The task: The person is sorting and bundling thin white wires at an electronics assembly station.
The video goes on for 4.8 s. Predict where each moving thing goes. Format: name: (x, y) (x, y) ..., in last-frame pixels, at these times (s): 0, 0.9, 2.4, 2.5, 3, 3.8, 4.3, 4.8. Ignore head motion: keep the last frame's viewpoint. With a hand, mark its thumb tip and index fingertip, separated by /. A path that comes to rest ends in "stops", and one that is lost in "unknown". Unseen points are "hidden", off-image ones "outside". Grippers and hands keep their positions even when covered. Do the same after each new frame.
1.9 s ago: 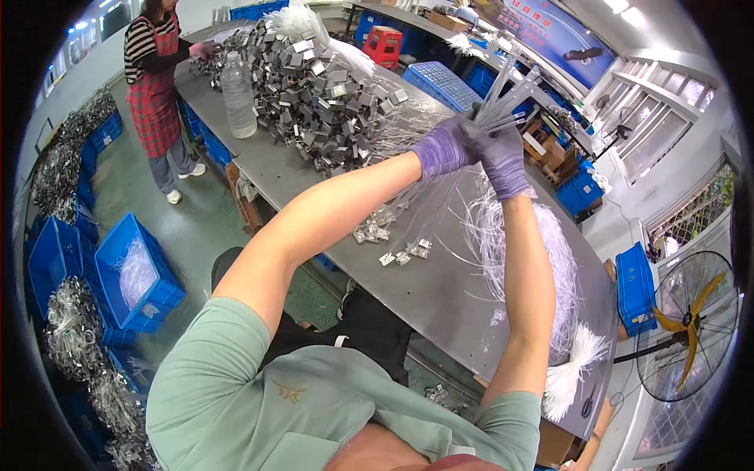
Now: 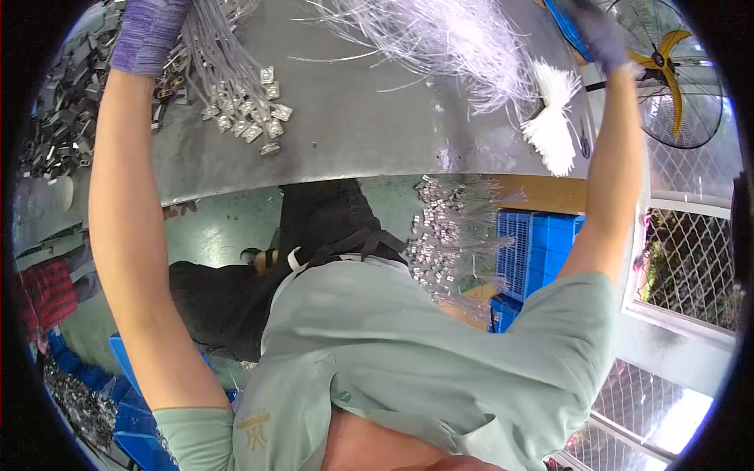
bundle of sleeved wires with metal ends: (212, 41) (214, 36) outside outside outside outside outside outside
white tie strip: hidden hidden outside outside outside outside (168, 8) (163, 7)
right hand: outside (547, 151)/(551, 154) outside outside (401, 24)/(402, 24) (100, 23)/(113, 16) outside outside

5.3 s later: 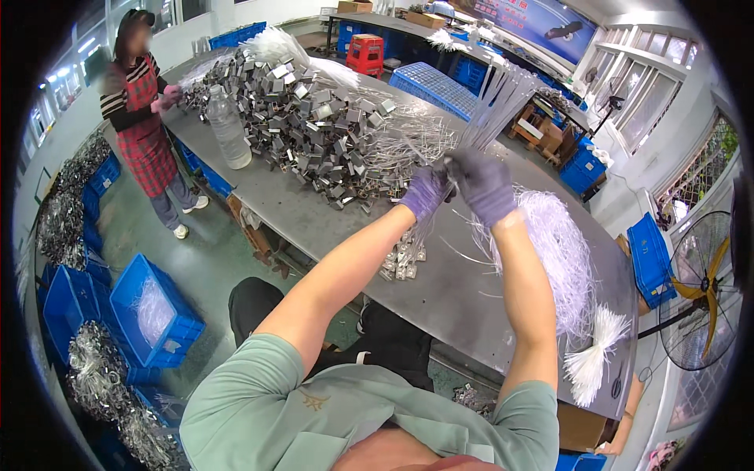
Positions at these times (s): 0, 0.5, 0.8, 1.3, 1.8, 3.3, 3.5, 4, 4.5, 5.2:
bundle of sleeved wires with metal ends: (452, 171) (455, 166) (442, 163) (443, 169) (459, 163) (437, 166) (442, 165) stops
left hand: (453, 173)/(450, 180) (445, 166)/(449, 160) (444, 176)/(450, 168) (446, 164)/(441, 159) (451, 155)/(453, 148) (427, 151)/(432, 164) (445, 170)/(443, 171) (456, 174)/(452, 161) (445, 171)/(442, 167) (447, 171)/(449, 152)
right hand: (453, 163)/(449, 153) (453, 155)/(454, 148) (433, 167)/(423, 140) (456, 166)/(448, 148) (461, 168)/(458, 157) (445, 183)/(442, 177) (456, 170)/(447, 161) (453, 172)/(436, 159) (459, 171)/(455, 160) (469, 165)/(462, 149)

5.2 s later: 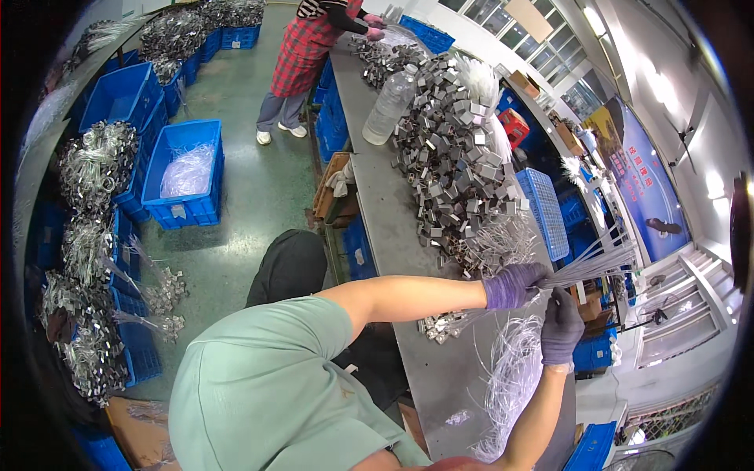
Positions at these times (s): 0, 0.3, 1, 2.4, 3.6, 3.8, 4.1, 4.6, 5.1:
bundle of sleeved wires with metal ends: (538, 286) (539, 283) (534, 285) (187, 228) hidden hidden hidden hidden hidden
left hand: (534, 291)/(546, 279) (538, 284)/(544, 271) (529, 287)/(525, 281) (179, 184)/(173, 176) (150, 327)/(153, 318) (192, 227)/(195, 226) (360, 214)/(364, 208) (367, 248)/(367, 247) (369, 254)/(369, 252)
right hand: (554, 301)/(560, 287) (553, 290)/(552, 271) (546, 293)/(549, 287) (383, 330)/(380, 313) (358, 345)/(359, 337) (364, 351)/(364, 342) (388, 363)/(390, 353) (476, 388)/(477, 387) (472, 397)/(474, 407)

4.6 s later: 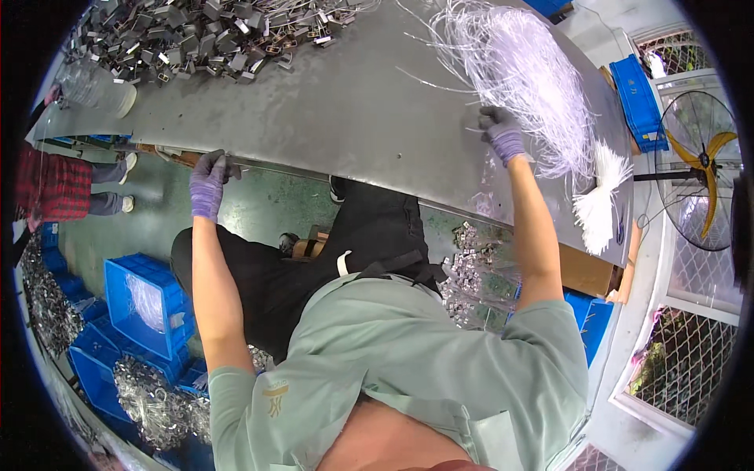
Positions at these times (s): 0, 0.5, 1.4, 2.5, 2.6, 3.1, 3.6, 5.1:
clear plastic sleeve tube: (438, 86) (445, 87) (430, 96) (419, 67) (403, 108) (349, 117) (400, 64) (293, 116)
thin white wire with metal housing: hidden hidden hidden (227, 101) (220, 126) (196, 293) (194, 280) (292, 127)
left hand: (225, 153)/(226, 150) (235, 151)/(235, 148) (247, 117)/(239, 109) (240, 115)/(238, 117) (236, 155)/(238, 160) (239, 368)/(246, 361) (219, 358)/(206, 338) (280, 212)/(295, 181)
right hand: (478, 119)/(478, 114) (484, 128)/(498, 133) (381, 170)/(384, 167) (365, 147)/(360, 146) (334, 165)/(327, 164) (241, 128)/(233, 127) (314, 45)/(306, 43) (295, 133)/(293, 139)

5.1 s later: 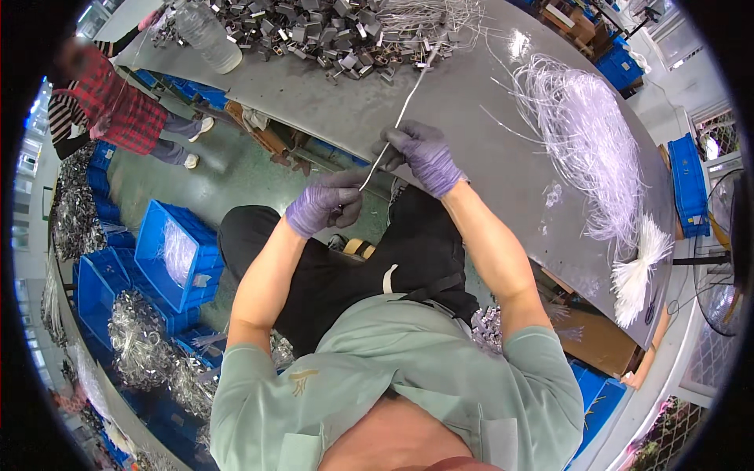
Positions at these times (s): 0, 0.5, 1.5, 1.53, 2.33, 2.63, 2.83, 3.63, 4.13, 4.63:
clear plastic sleeve tube: (406, 104) (394, 104) (496, 67) stops
thin white wire with metal housing: (403, 112) (398, 109) (486, 85) stops
clear plastic sleeve tube: hidden hidden hidden hidden (510, 158) (455, 150) (433, 137) (469, 139) (480, 107) (444, 55)
thin white wire with metal housing: hidden hidden hidden hidden (334, 89) (299, 157) (295, 218) (306, 189) (322, 188) (347, 177)
left hand: (358, 192)/(377, 173) (354, 161)/(367, 149) (377, 161)/(371, 148) (379, 160)/(372, 146) (334, 100)/(325, 96) (296, 182)/(297, 182) (273, 269)/(273, 284) (225, 294)/(230, 314) (241, 283)/(246, 302) (278, 243)/(277, 264)
right hand: (390, 131)/(385, 138) (366, 156)/(370, 163) (574, 178)/(578, 181) (576, 177)/(576, 178) (459, 187)/(453, 191) (359, 187)/(359, 192) (322, 155)/(318, 160) (419, 74)/(408, 74) (425, 76)/(415, 78) (419, 81)/(413, 86)

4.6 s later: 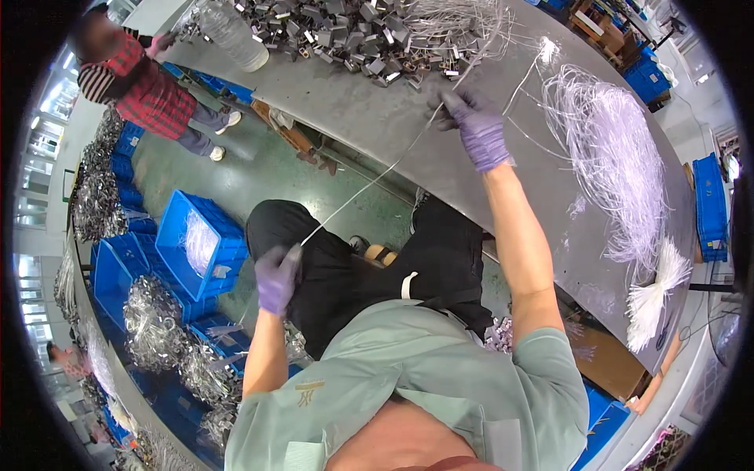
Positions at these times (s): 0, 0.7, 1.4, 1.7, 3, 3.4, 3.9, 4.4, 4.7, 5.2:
clear plastic sleeve tube: (474, 64) (482, 146) (468, 149) (468, 137) (501, 105) stops
thin white wire with metal housing: (371, 184) (431, 169) (437, 162) (443, 150) (497, 109) stops
left hand: (297, 247)/(295, 267) (364, 201)/(355, 211) (365, 203)/(355, 210) (367, 202)/(357, 207) (370, 184)/(375, 171) (385, 209)/(384, 199) (393, 218)/(390, 212) (394, 221)/(391, 211) stops
right hand: (446, 93)/(440, 96) (474, 138)/(477, 140) (464, 138)/(461, 144) (473, 122)/(468, 126) (475, 123)/(480, 124) (608, 176)/(614, 173) (616, 175)/(619, 176) (578, 188)/(579, 194) (587, 187)/(590, 185) (495, 198)/(496, 205)

